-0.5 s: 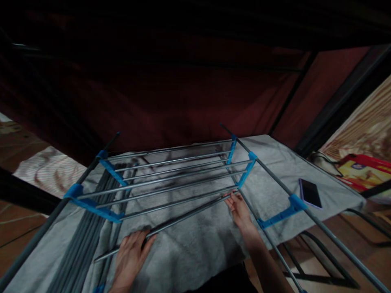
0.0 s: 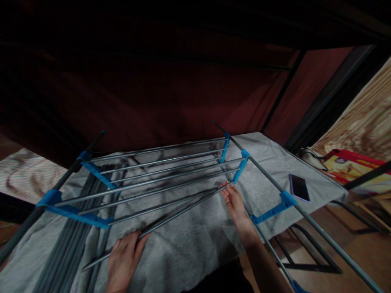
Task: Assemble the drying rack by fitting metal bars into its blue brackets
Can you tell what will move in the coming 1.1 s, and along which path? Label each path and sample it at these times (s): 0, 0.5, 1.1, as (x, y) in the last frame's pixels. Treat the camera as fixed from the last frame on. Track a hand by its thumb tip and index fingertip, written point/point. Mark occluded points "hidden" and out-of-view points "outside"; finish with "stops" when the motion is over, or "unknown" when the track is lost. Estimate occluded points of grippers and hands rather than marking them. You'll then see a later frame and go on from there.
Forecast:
left hand: (144, 240)/(144, 235) (148, 237)/(149, 233) (149, 233)/(149, 229)

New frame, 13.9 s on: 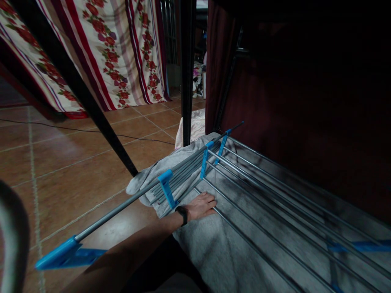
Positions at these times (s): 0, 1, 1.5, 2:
gray metal bar: (252, 243) (219, 216) (224, 220) (243, 234)

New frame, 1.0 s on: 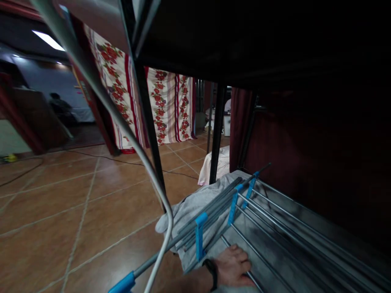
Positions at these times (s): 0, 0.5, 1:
gray metal bar: (257, 284) outside outside
left hand: (250, 285)/(249, 276) (248, 283)/(247, 278) (251, 269)/(247, 263)

